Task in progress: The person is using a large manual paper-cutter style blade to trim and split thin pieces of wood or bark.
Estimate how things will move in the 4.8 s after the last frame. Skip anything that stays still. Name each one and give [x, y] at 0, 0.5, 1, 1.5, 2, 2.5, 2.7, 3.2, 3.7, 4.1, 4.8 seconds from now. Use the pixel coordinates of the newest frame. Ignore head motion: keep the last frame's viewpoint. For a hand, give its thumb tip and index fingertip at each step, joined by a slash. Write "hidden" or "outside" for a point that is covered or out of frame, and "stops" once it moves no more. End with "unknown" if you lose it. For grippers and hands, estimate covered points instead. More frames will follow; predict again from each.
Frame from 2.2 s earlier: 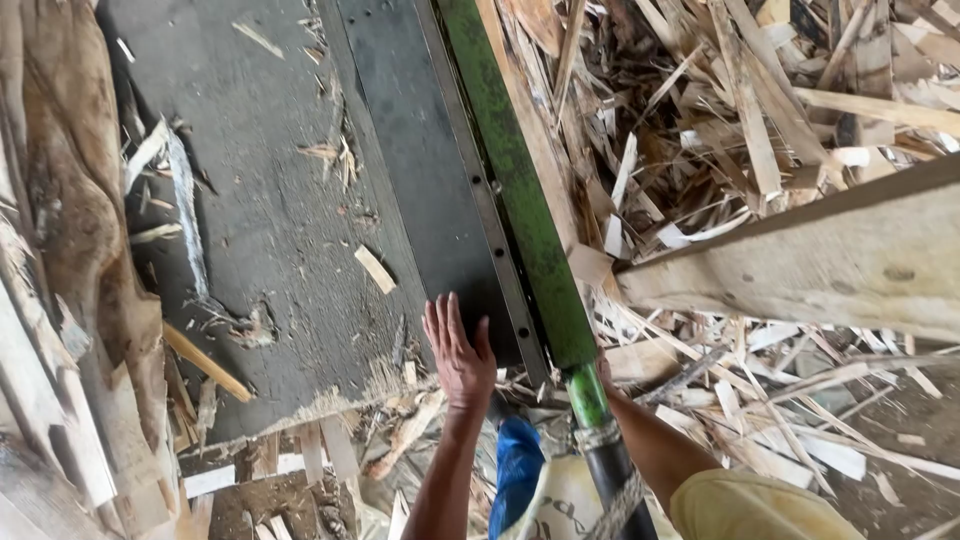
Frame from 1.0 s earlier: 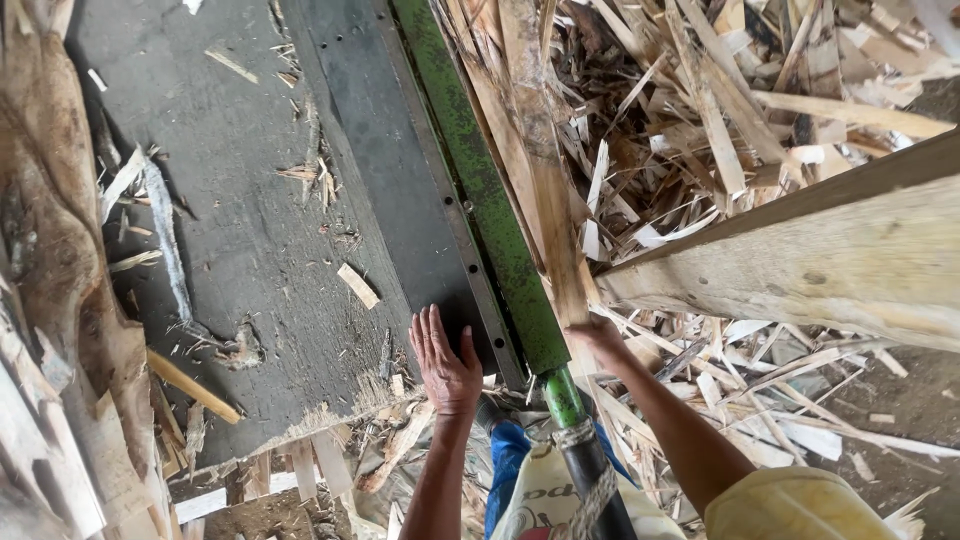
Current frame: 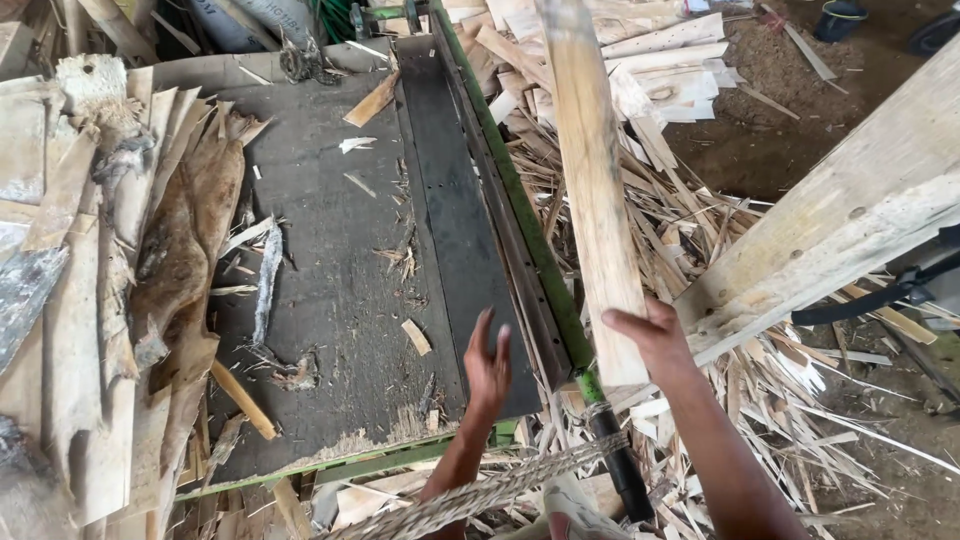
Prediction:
long pale wood veneer strip: [594, 187] [466, 240] [445, 295] [442, 340] [432, 336] [432, 331] [431, 323] [438, 327] [474, 310] [472, 300] [469, 298]
long thin wood sliver: hidden hidden hidden hidden hidden hidden hidden [461, 278] [469, 266] [328, 282] [474, 344]
left hand: [505, 331]/[490, 309] [477, 314]/[480, 306] [474, 401]/[473, 393] [466, 417]/[463, 411] [457, 422]/[454, 419] [457, 431]/[454, 429] [457, 429]/[453, 425] [462, 421]/[463, 417] [482, 419]/[480, 411] [484, 417]/[483, 417] [467, 412]/[472, 408]
right hand: [604, 318]/[605, 299] [527, 378]/[523, 362] [609, 422]/[600, 415] [464, 340]/[466, 347] [457, 336]/[460, 331] [458, 310]/[461, 308] [453, 310]/[458, 307] [483, 342]/[484, 345] [503, 359]/[508, 363] [491, 381]/[490, 384] [510, 417]/[507, 407]

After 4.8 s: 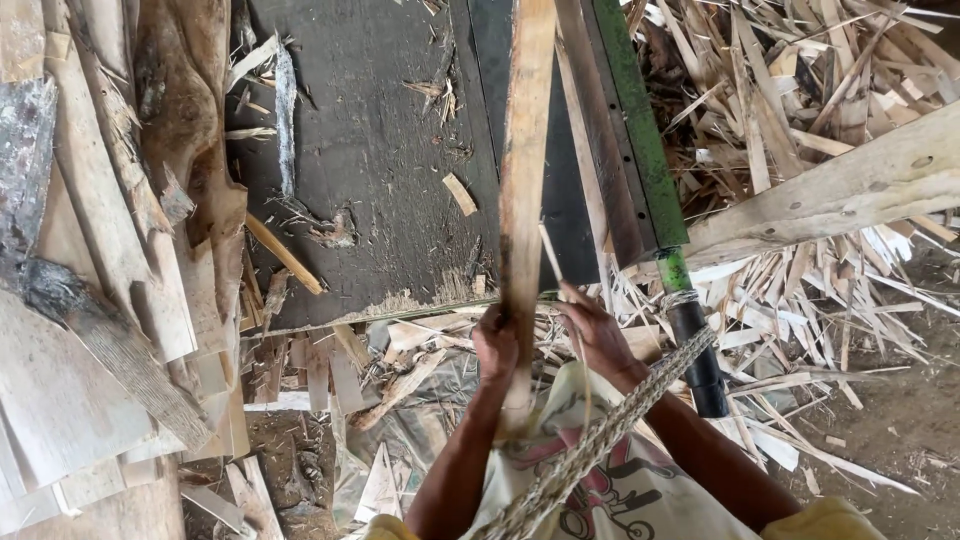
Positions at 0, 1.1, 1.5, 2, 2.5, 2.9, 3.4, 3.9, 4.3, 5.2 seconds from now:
green cutter blade arm with black handle: [633, 132] [633, 132] [633, 132] [633, 132] [633, 132] [608, 137] [595, 127] [574, 134] [577, 160] [607, 186]
long pale wood veneer strip: [523, 187] [508, 221] [512, 216] [510, 188] [511, 173] [525, 146] [532, 142] [533, 149] [538, 170] [547, 196]
long thin wood sliver: [561, 278] [561, 272] [561, 278] [581, 282] [573, 280] [573, 280] [573, 280] hidden hidden hidden
braided rope: [600, 435] [600, 435] [600, 435] [600, 435] [600, 435] [436, 491] [563, 446] [510, 440] [565, 381] [489, 456]
left hand: [509, 311]/[515, 306] [504, 336]/[502, 334] [520, 309]/[517, 302] [536, 302]/[527, 295] [533, 328]/[525, 314] [549, 286]/[532, 257] [545, 248]/[536, 218] [535, 230]/[533, 205] [538, 224]/[533, 202] [558, 259]/[556, 255]
right hand: [557, 318]/[555, 308] [567, 319]/[560, 312] [578, 326]/[571, 329] [656, 325]/[636, 320] [705, 375]/[675, 378] [658, 369]/[658, 326] [656, 340]/[659, 309] [625, 333]/[638, 290] [620, 327]/[631, 295] [640, 330]/[649, 300]

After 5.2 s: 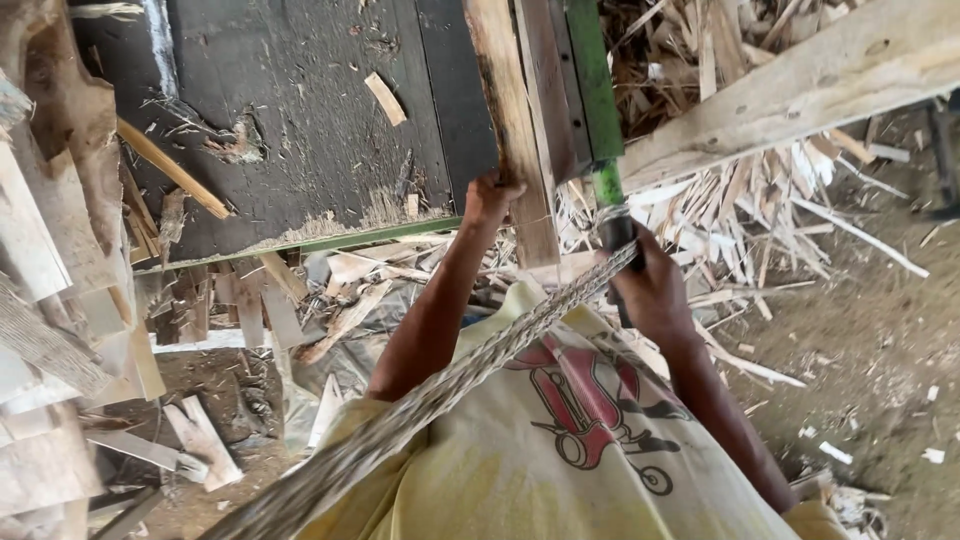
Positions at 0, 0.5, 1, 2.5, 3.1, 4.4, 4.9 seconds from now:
green cutter blade arm with black handle: [582, 87] [471, 81] stops
long pale wood veneer strip: [510, 105] [524, 124] [520, 131] [417, 54] [365, 103] [395, 177] [318, 119]
braided rope: [435, 393] [423, 470] stops
left hand: [519, 181]/[517, 176] [528, 224]/[529, 218] [528, 223]/[523, 229] [434, 304]/[408, 254] [360, 220]/[341, 224] [372, 312]/[369, 316] [290, 278]/[291, 286]
right hand: [605, 259]/[616, 226] [553, 243]/[570, 210] [559, 243]/[547, 248] [506, 283]/[494, 264] [360, 324]/[365, 323] [431, 214]/[429, 221] [473, 298]/[476, 280]

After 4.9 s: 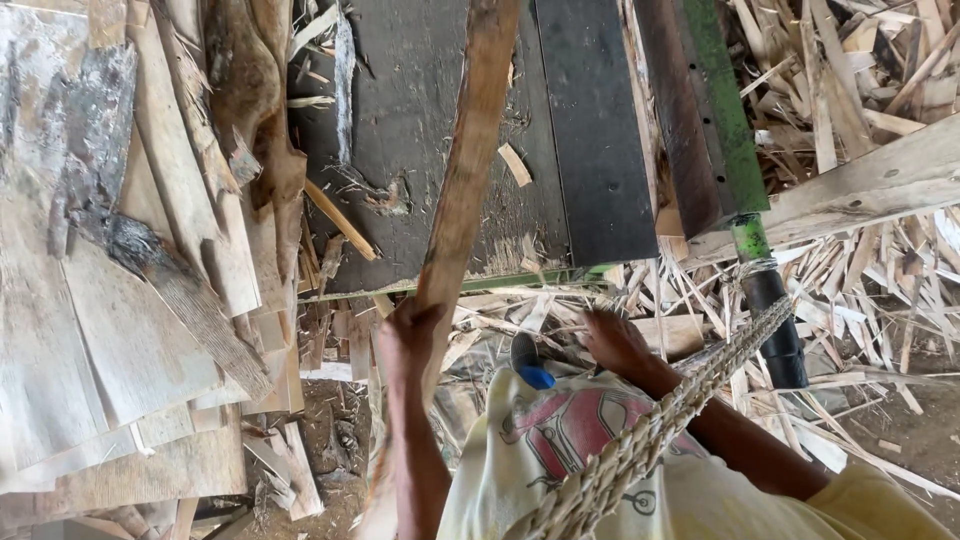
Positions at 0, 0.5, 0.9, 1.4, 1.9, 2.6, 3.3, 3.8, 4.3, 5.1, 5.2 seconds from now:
green cutter blade arm with black handle: [713, 112] [713, 112] [713, 112] [713, 112] [713, 112] [713, 112] [746, 93] [702, 91] [705, 78] [706, 95] [699, 99]
long pale wood veneer strip: [466, 172] [452, 254] [284, 190] [346, 285] [358, 118] [604, 123] [622, 127] [613, 140] [615, 148] [618, 138] [620, 131]
braided rope: [660, 423] [660, 423] [660, 423] [660, 423] [660, 423] [660, 423] [648, 453] [701, 419] [788, 359] [737, 404] [718, 398]
left hand: [434, 304]/[432, 311] [300, 395]/[275, 383] [452, 323]/[394, 288] [481, 250]/[453, 250] [467, 222]/[476, 219] [610, 316]/[595, 281] [631, 330]/[610, 278] [635, 326]/[610, 277] [634, 330]/[617, 283] [630, 289]/[612, 246] [629, 277]/[611, 233]
right hand: [583, 334]/[586, 316] [495, 205]/[487, 197] [419, 204]/[446, 200] [424, 281]/[429, 248] [614, 310]/[608, 298] [634, 289]/[636, 290] [769, 350]/[765, 297] [758, 324]/[754, 281] [772, 317]/[768, 267] [744, 323]/[754, 278] [738, 324]/[747, 279]

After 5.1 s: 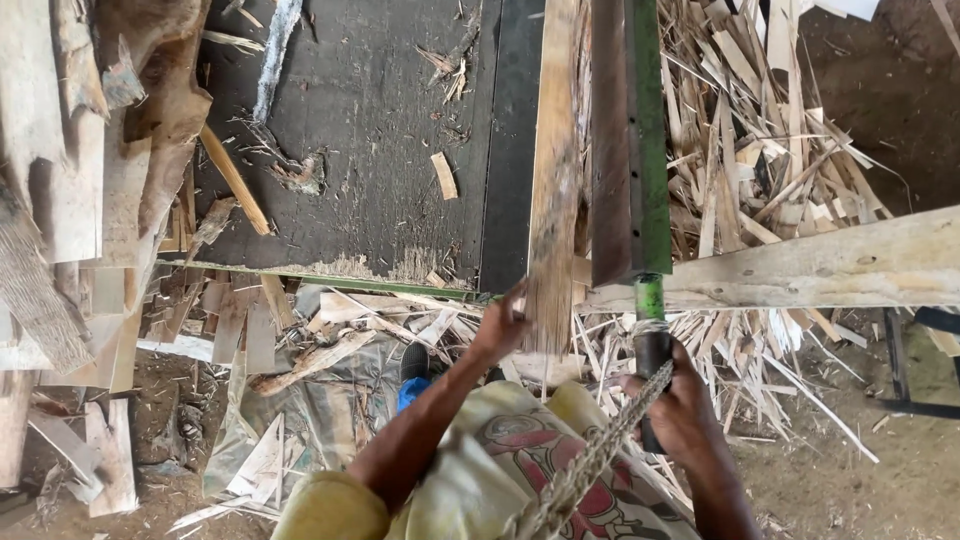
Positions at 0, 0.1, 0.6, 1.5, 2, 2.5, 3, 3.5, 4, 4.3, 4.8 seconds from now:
green cutter blade arm with black handle: [638, 147] [631, 150] [642, 169] [619, 179] [649, 174] [680, 180] [682, 186] [651, 174] stops
long pale wood veneer strip: [555, 172] [559, 167] [563, 171] [575, 173] [568, 163] [566, 169] [533, 191] [518, 195] [502, 174] [474, 183] [389, 181]
narrow tan wood offcut: hidden hidden hidden hidden hidden hidden [555, 226] [541, 220] [528, 213] [541, 201] [447, 340]
braided rope: [593, 457] [578, 447] [602, 443] [483, 415] [552, 427] [614, 437] [623, 462] outside stops
left hand: [531, 321]/[525, 275] [533, 309]/[527, 263] [529, 289]/[532, 244] [537, 269]/[543, 231] [538, 281]/[536, 243] [545, 268]/[545, 262] [501, 320]/[502, 320] [488, 314]/[490, 310] [464, 306]/[461, 316] [430, 342]/[421, 347] [397, 313]/[389, 327]
right hand: [621, 377]/[640, 338] [616, 377]/[634, 337] [621, 372]/[645, 334] [585, 358]/[605, 337] [611, 369]/[632, 350] [624, 366]/[644, 353] [645, 369]/[648, 350] [520, 298]/[512, 300] [496, 301]/[509, 295] [514, 297]/[530, 294] [481, 398]/[490, 382]

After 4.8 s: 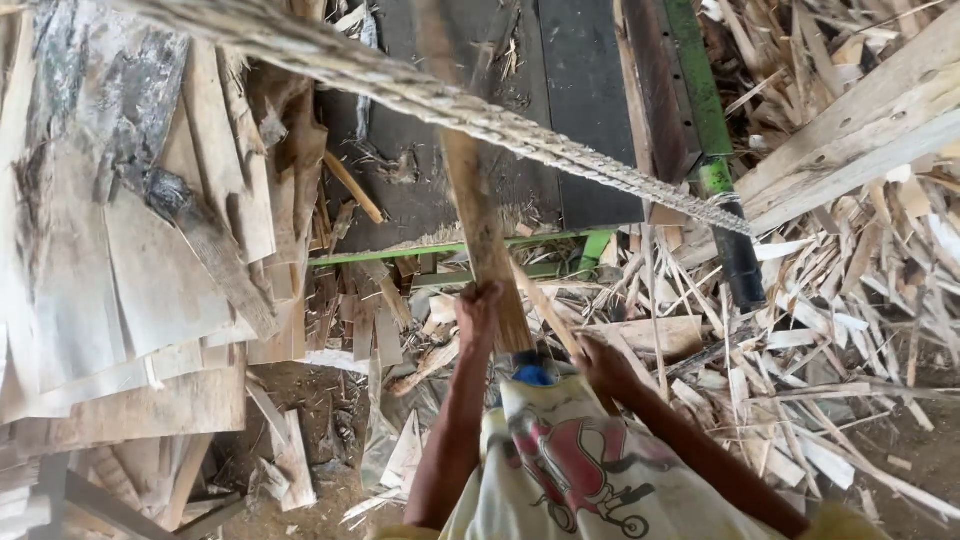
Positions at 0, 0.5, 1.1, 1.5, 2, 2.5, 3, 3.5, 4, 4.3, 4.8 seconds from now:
long pale wood veneer strip: [468, 172] [458, 195] [522, 191] [517, 213] [351, 257] outside hidden hidden hidden hidden hidden
short veneer piece with ragged dark end: [225, 267] [225, 267] [225, 267] [225, 267] [225, 267] [225, 267] [225, 267] [247, 271] [301, 234] [348, 245] [197, 182]
left hand: [497, 286]/[492, 300] [508, 315]/[500, 299] [574, 267]/[569, 253] [540, 261]/[535, 246] [362, 298]/[358, 283] [55, 479]/[81, 422] [288, 343]/[287, 343] [301, 319]/[300, 324] [306, 311]/[322, 307] [269, 256]/[281, 249] [206, 268]/[182, 258]
right hand: [588, 353]/[594, 339] [673, 393]/[666, 390] [659, 378]/[657, 350] [675, 384]/[669, 374] [560, 337]/[557, 334] [221, 375]/[212, 363] [362, 354]/[361, 345] [315, 318]/[330, 293] [367, 282]/[375, 286] [399, 288]/[409, 288] [255, 220]/[261, 210]

